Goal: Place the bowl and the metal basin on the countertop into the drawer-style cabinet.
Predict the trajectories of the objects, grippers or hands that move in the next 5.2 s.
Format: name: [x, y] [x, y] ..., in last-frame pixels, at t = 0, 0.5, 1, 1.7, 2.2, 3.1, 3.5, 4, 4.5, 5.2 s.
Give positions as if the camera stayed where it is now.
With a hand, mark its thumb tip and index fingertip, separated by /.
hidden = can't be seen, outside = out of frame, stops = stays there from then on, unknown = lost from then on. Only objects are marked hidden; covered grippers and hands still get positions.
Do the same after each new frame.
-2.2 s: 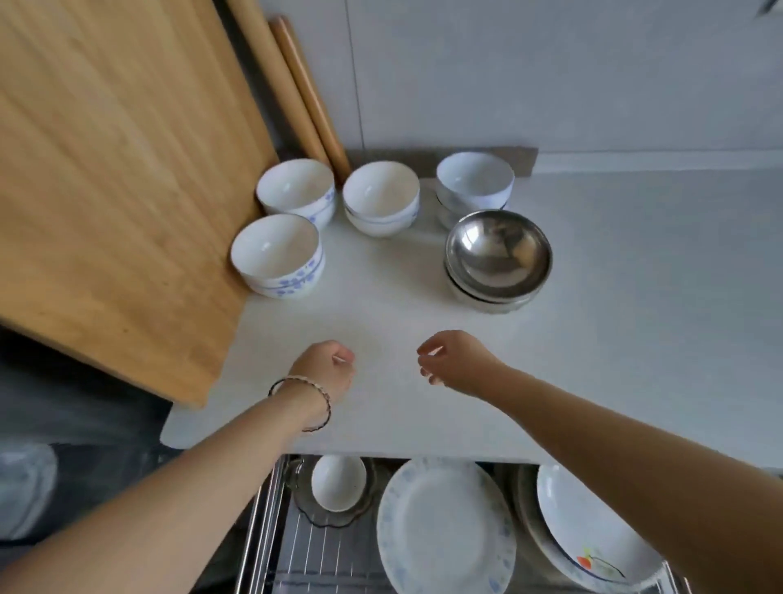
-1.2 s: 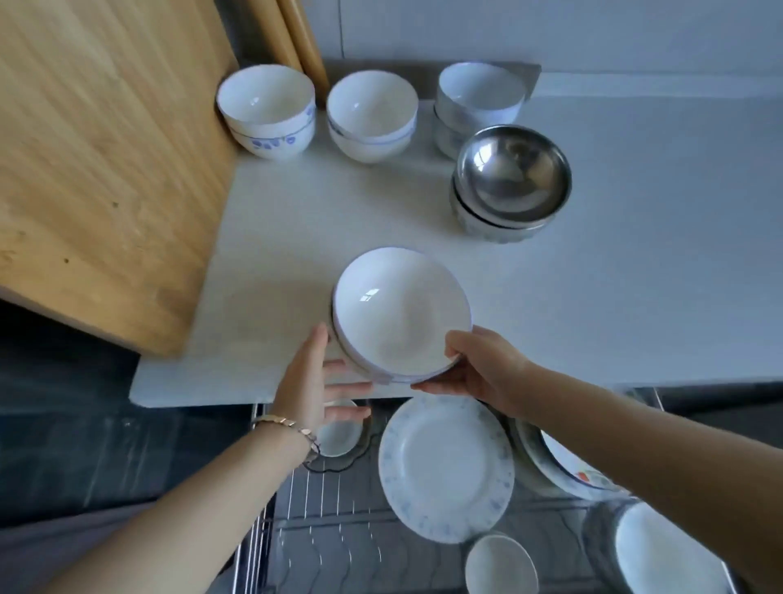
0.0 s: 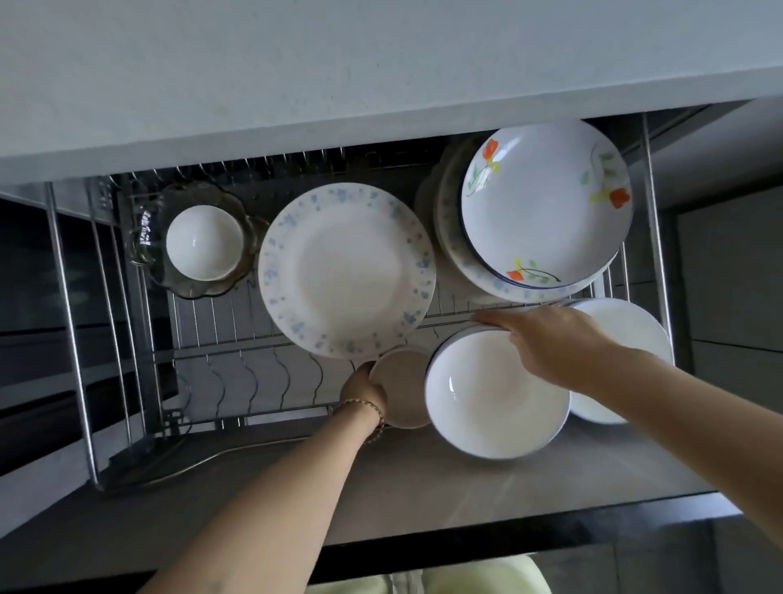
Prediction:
stack of white bowls with blue flowers: [497, 392] [488, 393] [471, 372] [462, 369] [471, 366] stops
stack of stainless steel basins: outside outside outside outside outside outside outside [112, 422] [98, 420] outside
small cream bowl: [401, 387] [388, 393] [379, 394] stops
left hand: [371, 383]/[378, 369] [349, 393]/[355, 379] [347, 393]/[347, 378] [351, 392]/[346, 383] [309, 352]/[322, 346] outside outside [133, 426]/[134, 382] [144, 430]/[125, 409] [153, 363]/[177, 346]
right hand: [510, 324]/[463, 298] [489, 326]/[440, 316] [469, 321]/[435, 307] [479, 333]/[466, 304] [457, 327]/[436, 313] outside [201, 152]/[191, 121] [240, 391]/[230, 372] [242, 393]/[245, 356] [307, 370]/[312, 353]

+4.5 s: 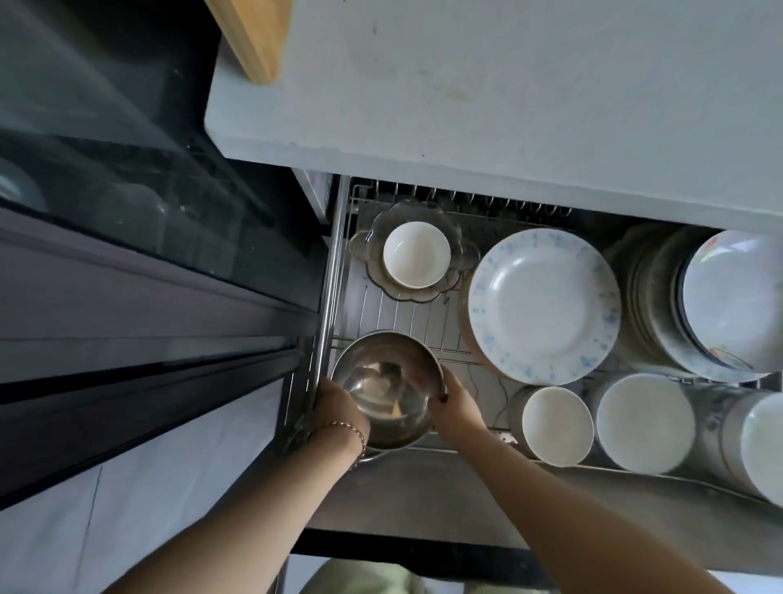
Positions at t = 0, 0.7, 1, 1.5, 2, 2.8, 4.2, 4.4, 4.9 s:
stack of stainless steel basins: [387, 389] [579, 499] [579, 499] [579, 499] [579, 499] [579, 499] [413, 391] [409, 382] [427, 339]
stack of pale blue bowls: outside outside outside outside outside outside [537, 430] [509, 414] [430, 406]
left hand: [345, 408]/[320, 384] [458, 352]/[461, 341] [630, 183]/[638, 186] outside outside [782, 392]/[759, 279] [381, 369]/[390, 340] [381, 371]/[379, 335] [384, 360]/[389, 350]
right hand: [433, 395]/[428, 362] [562, 391]/[545, 376] [760, 253]/[706, 244] outside outside outside [580, 448]/[555, 392] [555, 431]/[524, 369] [479, 405]/[470, 361]

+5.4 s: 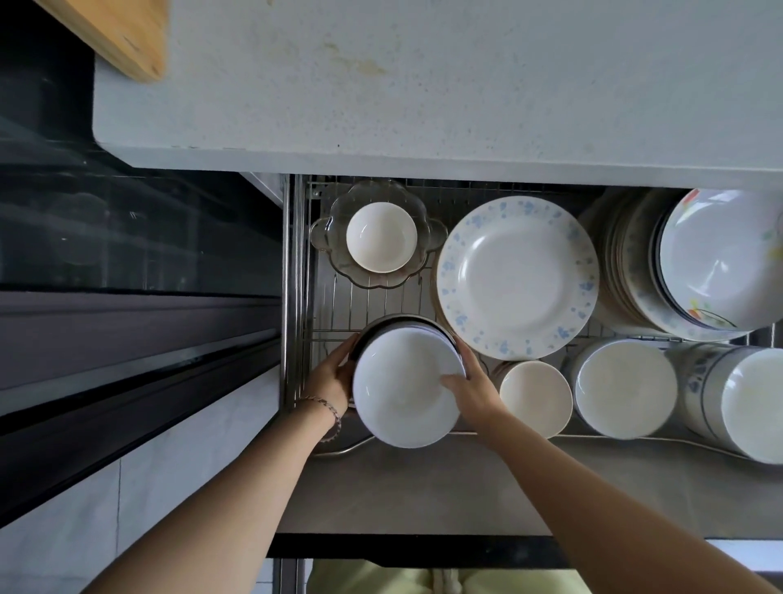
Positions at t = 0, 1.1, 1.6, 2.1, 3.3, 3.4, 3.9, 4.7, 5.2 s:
stack of stainless steel basins: [401, 321] [418, 327] [431, 329] [479, 379] stops
stack of pale blue bowls: [409, 385] [419, 390] [423, 393] [432, 396] stops
stack of white bowls with blue rims: outside outside outside outside outside outside outside [652, 409] [665, 407]
left hand: [356, 353]/[373, 334] [364, 329]/[397, 366] [374, 328]/[404, 363] [402, 231]/[419, 242] outside outside [666, 316]/[739, 271] [592, 404]/[580, 351] [602, 367]/[588, 345]
right hand: [443, 376]/[450, 333] [451, 376]/[460, 347] [444, 377]/[470, 348] [523, 285]/[506, 268] outside outside outside [705, 398]/[685, 379] [725, 450]/[698, 399]

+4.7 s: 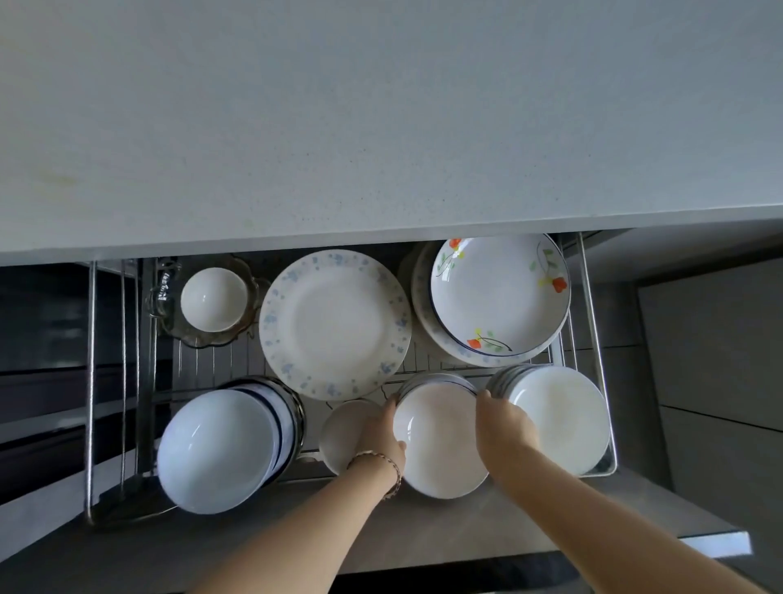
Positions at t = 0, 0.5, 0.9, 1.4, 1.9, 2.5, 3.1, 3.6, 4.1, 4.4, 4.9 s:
stack of white bowls with blue rims: [439, 437] [446, 434] [447, 433] [448, 430] [440, 420] [440, 420] [440, 420] [440, 420] hidden hidden hidden
stack of white bowls with blue flowers: outside outside outside outside outside outside outside [124, 49] [468, 449] [453, 452] [455, 457]
left hand: [397, 438]/[396, 387] [403, 401]/[403, 381] [397, 405]/[405, 384] [396, 412]/[403, 369] [305, 337]/[321, 335] outside outside [89, 125]/[80, 86] [401, 442]/[403, 420] [394, 443]/[384, 429] [405, 446]/[381, 426]
right hand: [496, 421]/[488, 404] [509, 471]/[489, 422] [478, 395]/[469, 370] [482, 402]/[477, 382] [405, 332]/[390, 329] outside outside [275, 116]/[229, 60] [524, 441]/[506, 425] [503, 449]/[492, 426] [498, 444]/[500, 428]

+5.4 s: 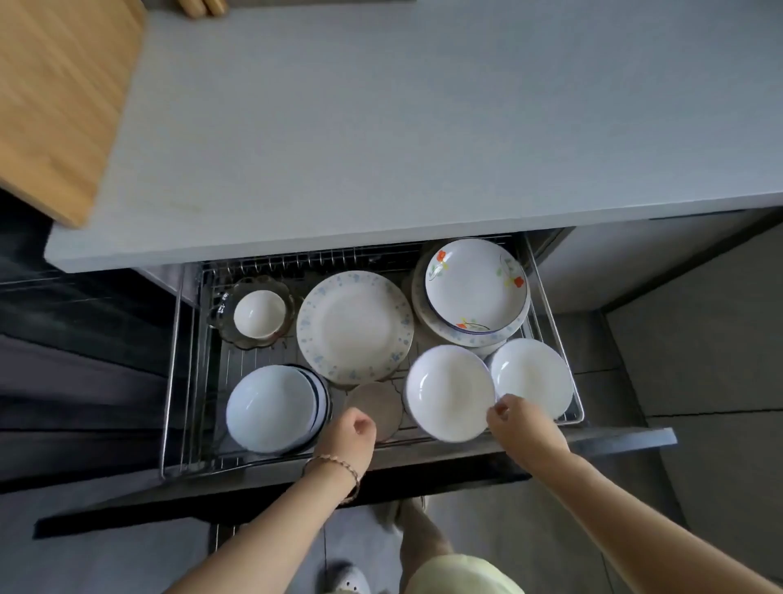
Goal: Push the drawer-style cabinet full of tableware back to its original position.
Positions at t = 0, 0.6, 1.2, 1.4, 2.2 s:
wire dish rack drawer: [367, 374] [364, 368] [368, 333] [365, 315] [365, 285]
left hand: [366, 421]/[376, 431] [332, 491]/[346, 504] [316, 429]/[335, 427] [312, 394]/[322, 389] [331, 267]/[327, 258]
right hand: [492, 411]/[492, 425] [488, 473]/[490, 490] [472, 405]/[483, 417] [466, 361]/[472, 370] [439, 254]/[434, 247]

